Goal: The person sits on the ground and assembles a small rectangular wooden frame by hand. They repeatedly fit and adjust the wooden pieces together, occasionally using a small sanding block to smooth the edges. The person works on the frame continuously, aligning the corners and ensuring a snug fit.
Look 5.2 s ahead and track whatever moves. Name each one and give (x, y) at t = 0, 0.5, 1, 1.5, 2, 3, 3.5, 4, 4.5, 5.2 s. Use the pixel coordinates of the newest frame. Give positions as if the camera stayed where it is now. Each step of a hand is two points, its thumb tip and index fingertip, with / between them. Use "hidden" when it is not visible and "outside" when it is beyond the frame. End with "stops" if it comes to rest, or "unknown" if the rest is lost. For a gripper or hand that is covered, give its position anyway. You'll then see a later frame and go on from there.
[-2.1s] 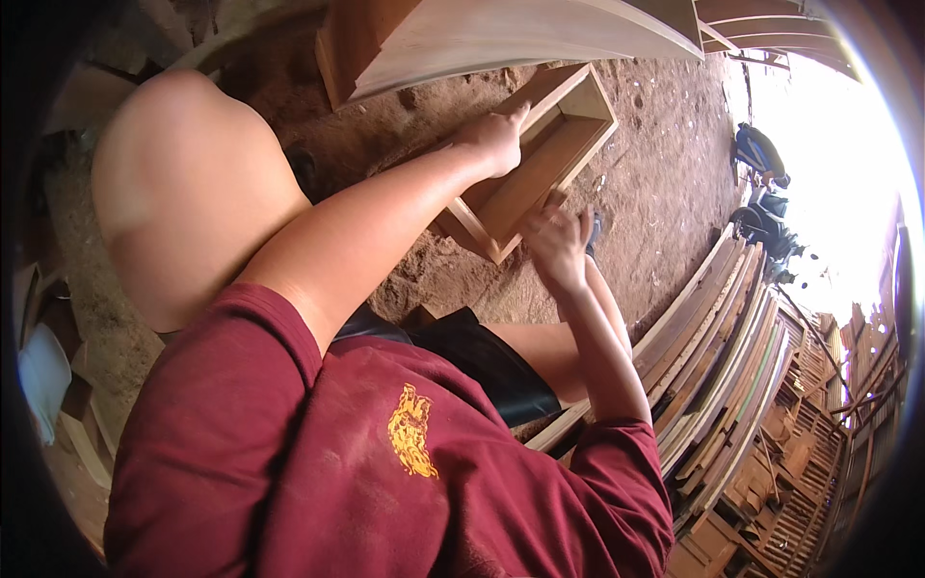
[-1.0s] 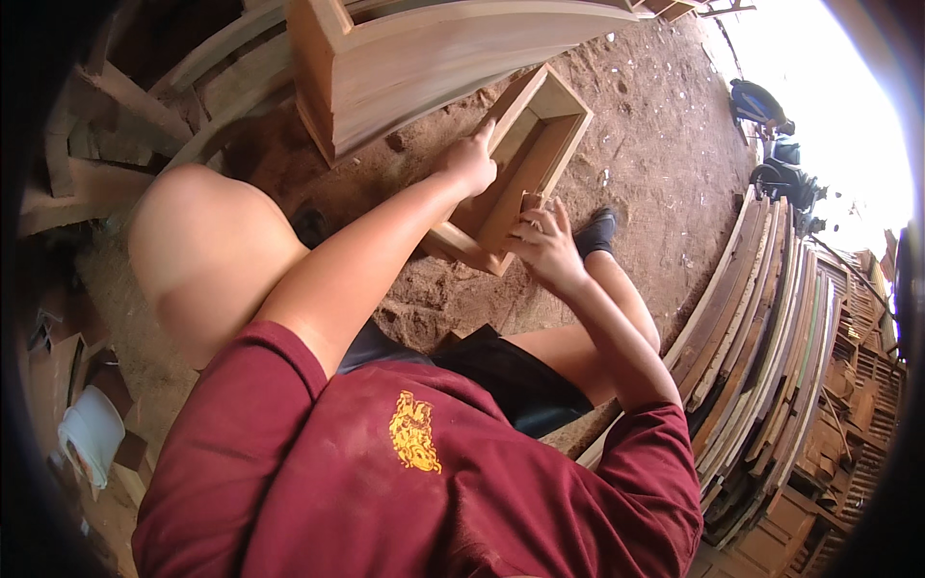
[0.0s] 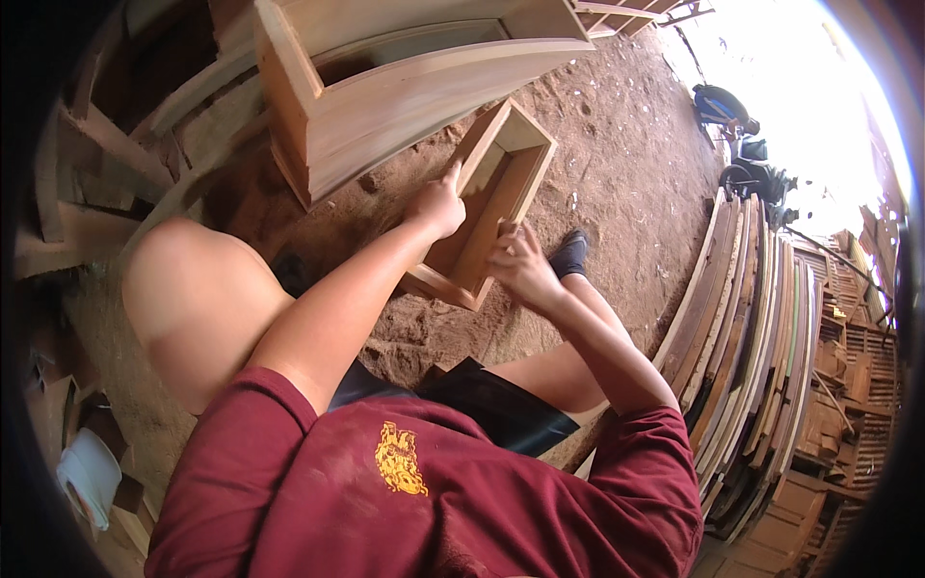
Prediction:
folded piece of sandpaper: (507, 228) (528, 145) (503, 231) (523, 214) (526, 240) (537, 172) (535, 193) (521, 237) (524, 159) (494, 219)
left hand: (452, 200)/(454, 159) (447, 204)/(447, 163) (446, 199)/(448, 156) (448, 200)/(450, 157) (448, 208)/(448, 161) (448, 217)/(446, 171) (446, 211)/(442, 167) (447, 211)/(442, 167) (440, 211)/(436, 166) (439, 202)/(436, 157)
right hand: (504, 274)/(484, 269) (547, 160)/(532, 153) (500, 277)/(481, 272) (534, 233)/(515, 222) (523, 235)/(532, 231) (531, 168)/(542, 163) (539, 180)/(547, 180) (519, 233)/(531, 227) (522, 155)/(541, 160) (493, 216)/(516, 215)

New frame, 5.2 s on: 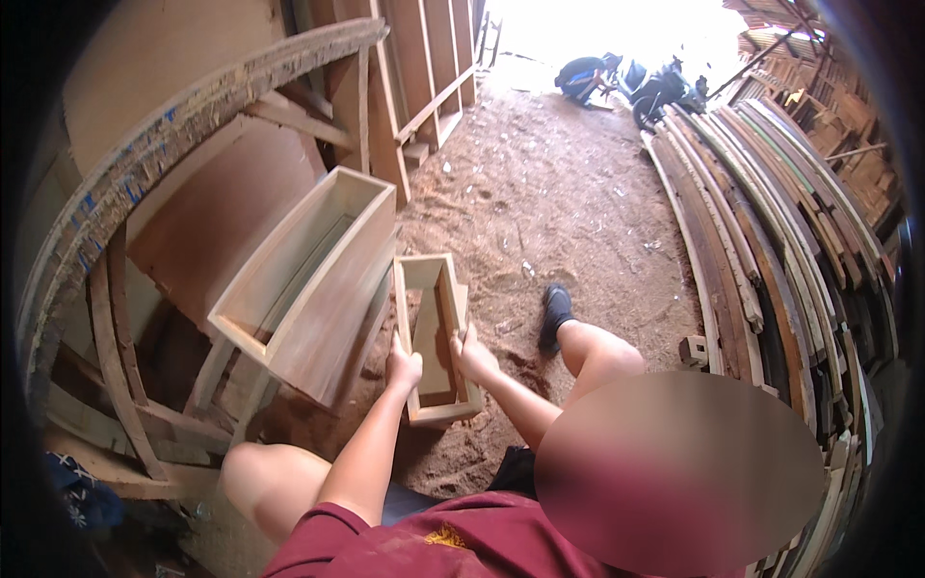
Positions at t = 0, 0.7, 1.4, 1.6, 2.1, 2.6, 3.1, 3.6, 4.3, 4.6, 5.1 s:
small rectangular wooden frame: (435, 340) (428, 333) (429, 342) (432, 339) (396, 326) (390, 326) (417, 343) (436, 338) stops
folded piece of sandpaper: (460, 337) (448, 286) (449, 290) (460, 328) (449, 312) (438, 297) (446, 287) (453, 279) (488, 382) (508, 359) (498, 375)
left hand: (413, 354)/(392, 326) (413, 349)/(390, 322) (409, 356)/(387, 330) (413, 353)/(391, 326) (385, 346)/(371, 320) (385, 344)/(373, 323) (403, 360)/(387, 340) (414, 357)/(393, 338) stops
right hand: (454, 336)/(476, 321) (445, 283)/(466, 277) (443, 285)/(458, 281) (454, 327)/(471, 317) (424, 299)/(443, 295) (430, 298)/(449, 292) (442, 269)/(451, 279) (447, 273)/(466, 269) (486, 371)/(493, 376) (495, 353)/(499, 347) (493, 358)/(482, 367)

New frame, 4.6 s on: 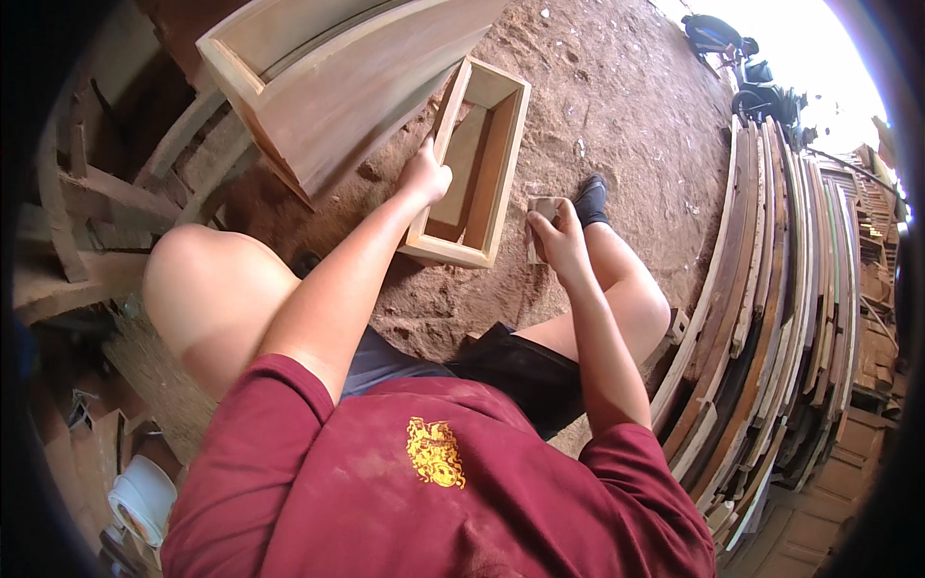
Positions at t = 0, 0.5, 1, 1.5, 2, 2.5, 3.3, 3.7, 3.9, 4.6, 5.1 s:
folded piece of sandpaper: (542, 227) (526, 238) (525, 205) (511, 197) (507, 191) (515, 186) (513, 199) (503, 234) (503, 248) stops
left hand: (440, 168)/(424, 134) (441, 171)/(426, 138) (456, 162)/(444, 111) (504, 193)/(503, 196) (496, 176)/(489, 178) (508, 185)/(502, 187) (509, 188)/(507, 195) (468, 169)/(433, 135) (448, 188)/(429, 150) stops
right hand: (533, 212)/(539, 209) (530, 217)/(512, 220) (539, 193)/(527, 191) (535, 187)/(531, 187) (527, 183)/(511, 175) (521, 179)/(513, 172) (517, 184)/(505, 186) (503, 238)/(508, 235) (498, 252)/(508, 247) stops

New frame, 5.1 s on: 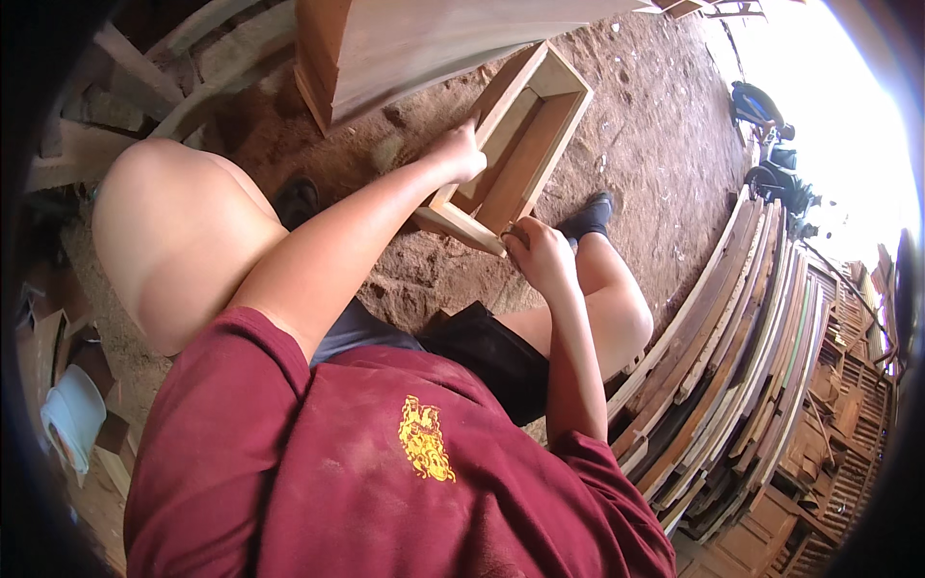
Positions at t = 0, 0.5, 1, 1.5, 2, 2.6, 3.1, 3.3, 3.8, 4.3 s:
folded piece of sandpaper: (513, 233) (522, 232) (512, 234) (525, 231) (519, 231) (522, 234) (523, 239) (553, 220) (542, 234) (630, 244)
left hand: (473, 156)/(465, 116) (473, 156)/(465, 122) (472, 158)/(465, 116) (474, 158)/(467, 125) (474, 157)/(466, 121) (475, 159)/(468, 121) (472, 157)/(465, 116) (477, 161)/(457, 132) (467, 112)/(510, 120) (478, 156)/(476, 153)
right hand: (509, 238)/(516, 233) (513, 238)/(526, 239) (505, 239)/(518, 236) (511, 238)/(521, 232) (507, 235)/(516, 223) (507, 237)/(515, 224) (510, 243)/(516, 240) (547, 209)/(549, 217) (539, 241)/(547, 237) (630, 244)/(628, 240)

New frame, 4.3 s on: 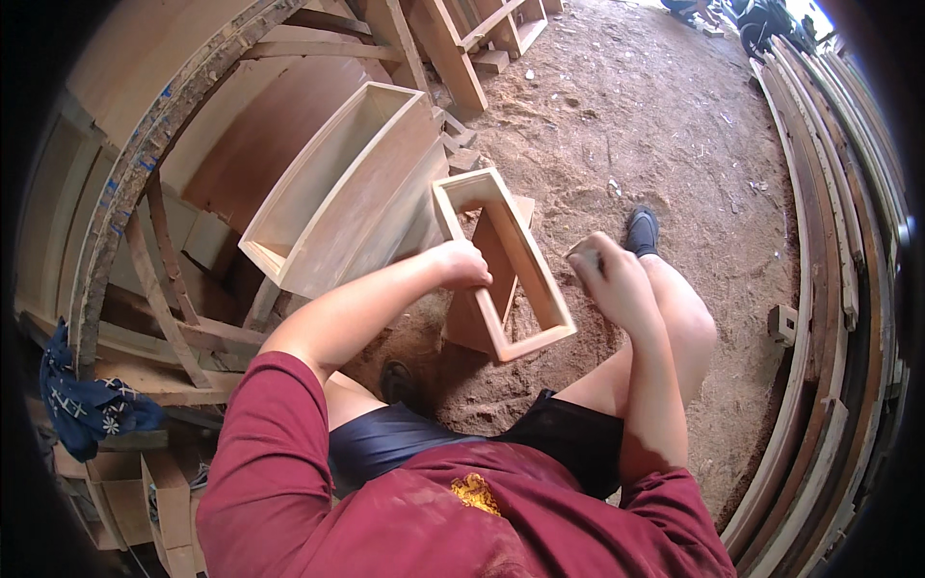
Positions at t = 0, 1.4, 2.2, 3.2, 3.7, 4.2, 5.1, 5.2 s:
small rectangular wooden frame: (502, 263) (462, 300) (464, 312) (459, 312) (458, 314) (460, 311) stops
folded piece of sandpaper: (584, 256) (593, 271) (540, 233) (549, 242) (563, 274) (538, 218) (572, 276) (579, 278)
left hand: (471, 283)/(469, 281) (495, 326)/(489, 320) (493, 334)/(497, 324) stops
right hand: (579, 257)/(584, 254) (585, 261)/(591, 271) (534, 226)/(543, 231) (544, 238)/(551, 233) (560, 268)/(564, 255) (531, 217)/(540, 212) (559, 278)/(566, 257) (563, 280)/(569, 257)

